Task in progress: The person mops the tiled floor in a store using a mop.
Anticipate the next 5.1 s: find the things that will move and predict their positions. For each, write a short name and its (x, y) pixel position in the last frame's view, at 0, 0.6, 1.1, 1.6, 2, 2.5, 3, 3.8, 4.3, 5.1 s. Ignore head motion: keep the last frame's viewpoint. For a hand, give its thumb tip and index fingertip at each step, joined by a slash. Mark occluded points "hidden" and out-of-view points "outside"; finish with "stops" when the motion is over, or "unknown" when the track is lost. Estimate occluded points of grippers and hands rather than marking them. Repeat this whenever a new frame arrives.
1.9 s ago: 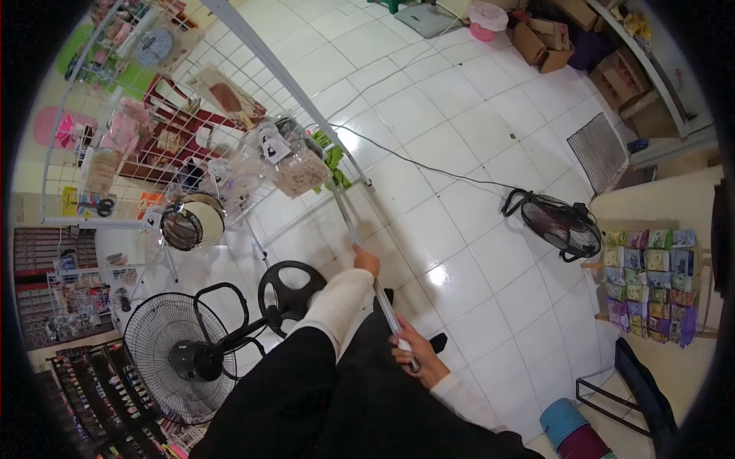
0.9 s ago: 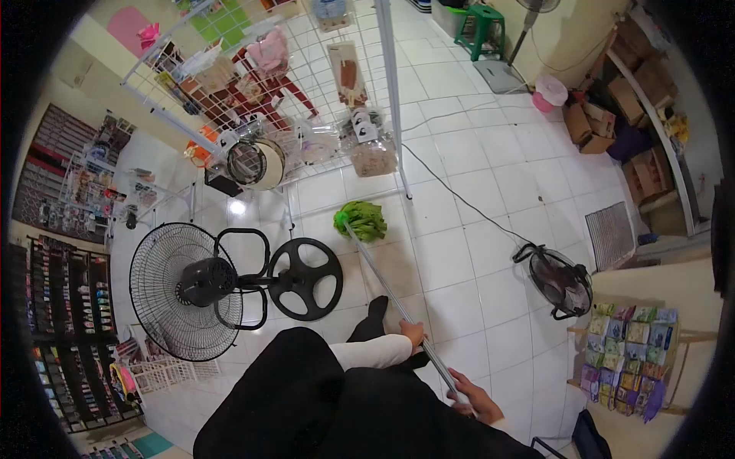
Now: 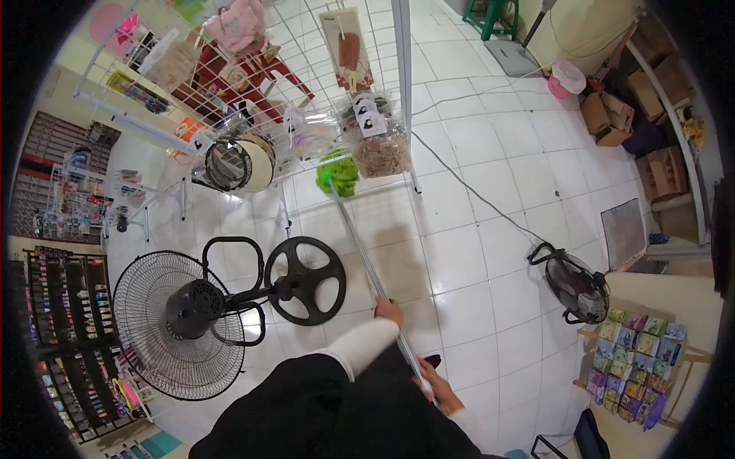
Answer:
mop with green head and metal handle: (371, 273) (365, 276) (329, 263) (351, 280) (342, 253) (429, 316) (364, 232) outside (468, 451) (399, 323)
left hand: (394, 300)/(376, 296) (394, 308)/(387, 307) (351, 284)/(344, 285) (376, 299)/(366, 302) (373, 276)/(365, 275) (461, 342)/(455, 350) (390, 256)/(386, 245) outside/(494, 456) (471, 434)/(467, 429) (421, 330)/(424, 324)
right hand: (422, 369)/(418, 358) (439, 369)/(433, 359) (388, 356)/(385, 343) (427, 373)/(421, 362) (409, 349)/(404, 336) (498, 442)/(494, 427) (409, 364)/(414, 339) unknown

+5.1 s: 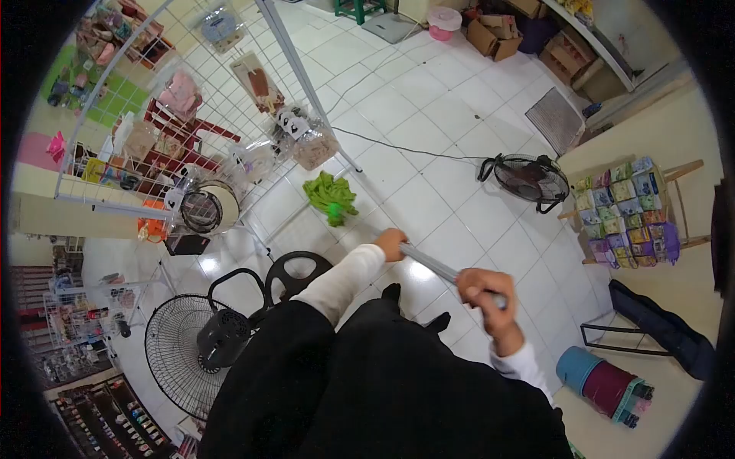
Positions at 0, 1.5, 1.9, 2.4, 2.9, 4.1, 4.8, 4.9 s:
mop with green head and metal handle: (374, 235) (452, 214) (504, 182) (443, 240) (494, 229) (447, 311) (562, 275) (583, 259)
left hand: (405, 252)/(404, 248) (474, 236)/(469, 233) (520, 209)/(509, 209) (457, 246)/(452, 246) (504, 239)/(498, 239) (442, 296)/(436, 293) (542, 289)/(542, 282) (561, 280)/(562, 273)
right hand: (469, 295)/(475, 301) (558, 269)/(564, 278) (571, 258)/(582, 251) (568, 228)/(569, 228) (616, 222)/(619, 229) (529, 346)/(535, 329) (645, 296)/(644, 303) (657, 293)/(657, 298)

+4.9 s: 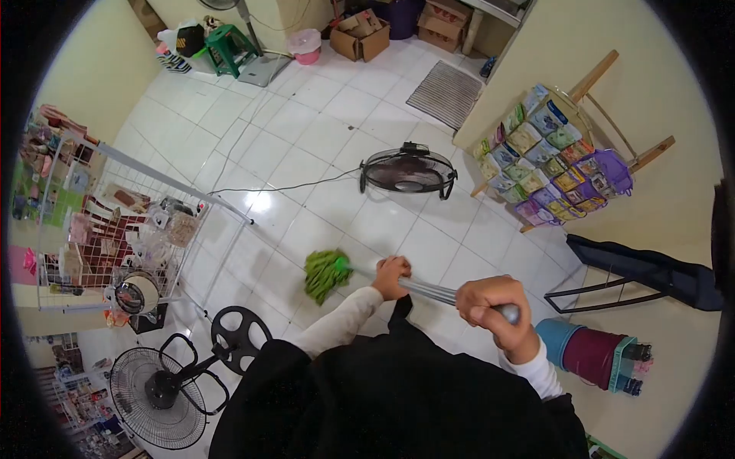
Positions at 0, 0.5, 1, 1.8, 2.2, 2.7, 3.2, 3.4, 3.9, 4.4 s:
mop with green head and metal handle: (371, 273) (415, 231) (281, 363) (330, 375) (423, 285) (369, 350) (288, 424) (293, 417) (369, 324) (367, 322)
left hand: (407, 289)/(406, 280) (445, 245)/(438, 246) (340, 338)/(336, 338) (366, 358)/(362, 355) (458, 273)/(453, 277) (414, 321)/(408, 323) (322, 393)/(319, 394) (329, 389)/(326, 390) (421, 297)/(415, 297) (424, 291)/(419, 293)
right hand: (473, 312)/(488, 318) (486, 303)/(507, 291) (304, 411)/(332, 394) (400, 383)/(407, 385) (514, 365)/(530, 355) (450, 439)/(468, 420) (323, 452)/(329, 444) (335, 442)/(342, 439) (444, 413)/(460, 399) (446, 416)/(467, 394)

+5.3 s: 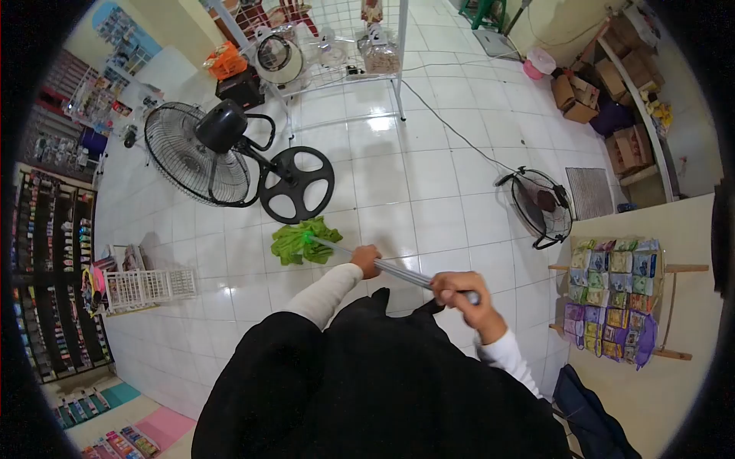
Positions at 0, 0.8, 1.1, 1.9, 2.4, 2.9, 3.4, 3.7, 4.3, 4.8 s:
mop with green head and metal handle: (347, 252) (518, 220) (452, 232) (360, 275) (517, 305) (505, 337) (407, 364) (451, 372) (587, 355) (584, 343)
left hand: (377, 267)/(375, 263) (529, 251)/(520, 247) (481, 257)/(474, 254) (398, 288)/(396, 284) (520, 321)/(518, 319) (501, 339)/(495, 335) (393, 344)/(389, 341) (442, 361)/(436, 358) (559, 355)/(559, 353) (556, 350)/(556, 345)
right hand: (444, 296)/(452, 300) (581, 289)/(589, 285) (581, 286)/(582, 287) (472, 323)/(470, 326) (563, 396)/(570, 396) (570, 418)/(570, 412) (459, 413)/(456, 409) (514, 428)/(507, 430) (580, 423)/(582, 424) (614, 405)/(607, 406)

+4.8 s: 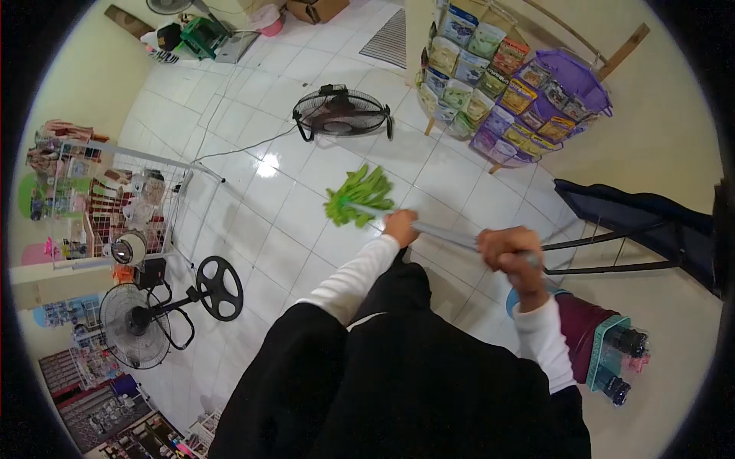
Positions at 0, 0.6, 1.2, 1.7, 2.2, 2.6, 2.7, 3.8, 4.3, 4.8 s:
mop with green head and metal handle: (382, 215) (398, 160) (472, 169) (494, 348) (544, 381) (586, 323) (586, 316) (599, 252) (598, 245) (615, 280)
left hand: (419, 229)/(413, 226) (423, 201)/(418, 197) (469, 211)/(463, 205) (483, 355)/(477, 343) (499, 382)/(503, 379) (534, 342)/(537, 340) (533, 339)/(535, 337) (552, 273)/(555, 272) (553, 265)/(555, 261) (560, 307)/(564, 303)
right hand: (503, 264)/(503, 267) (502, 187)/(505, 196) (473, 267)/(491, 270) outside outside outside outside (622, 350)/(605, 349) (607, 333)/(603, 336) (656, 351)/(647, 358)

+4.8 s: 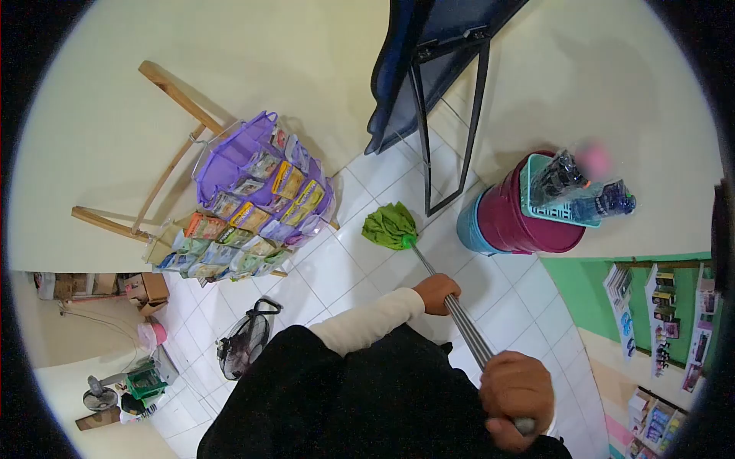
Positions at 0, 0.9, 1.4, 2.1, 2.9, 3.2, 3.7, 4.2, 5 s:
mop with green head and metal handle: (431, 270) (397, 229) (383, 326) (293, 248) (373, 199) (369, 200) (313, 259) (369, 213) (342, 259)
left hand: (451, 306)/(450, 300) (418, 258)/(414, 254) (420, 318)/(407, 315) (282, 277)/(292, 280) (332, 260)/(334, 266) (331, 265)/(333, 272) (231, 347)/(230, 345) (285, 294)/(282, 293) (248, 360)/(250, 354)
right hand: (485, 422)/(498, 412) (450, 345)/(455, 343) outside (232, 277)/(241, 267) (371, 215)/(376, 216) (360, 214)/(366, 217) (300, 278)/(308, 279) (357, 245)/(365, 236) (319, 288)/(332, 279)

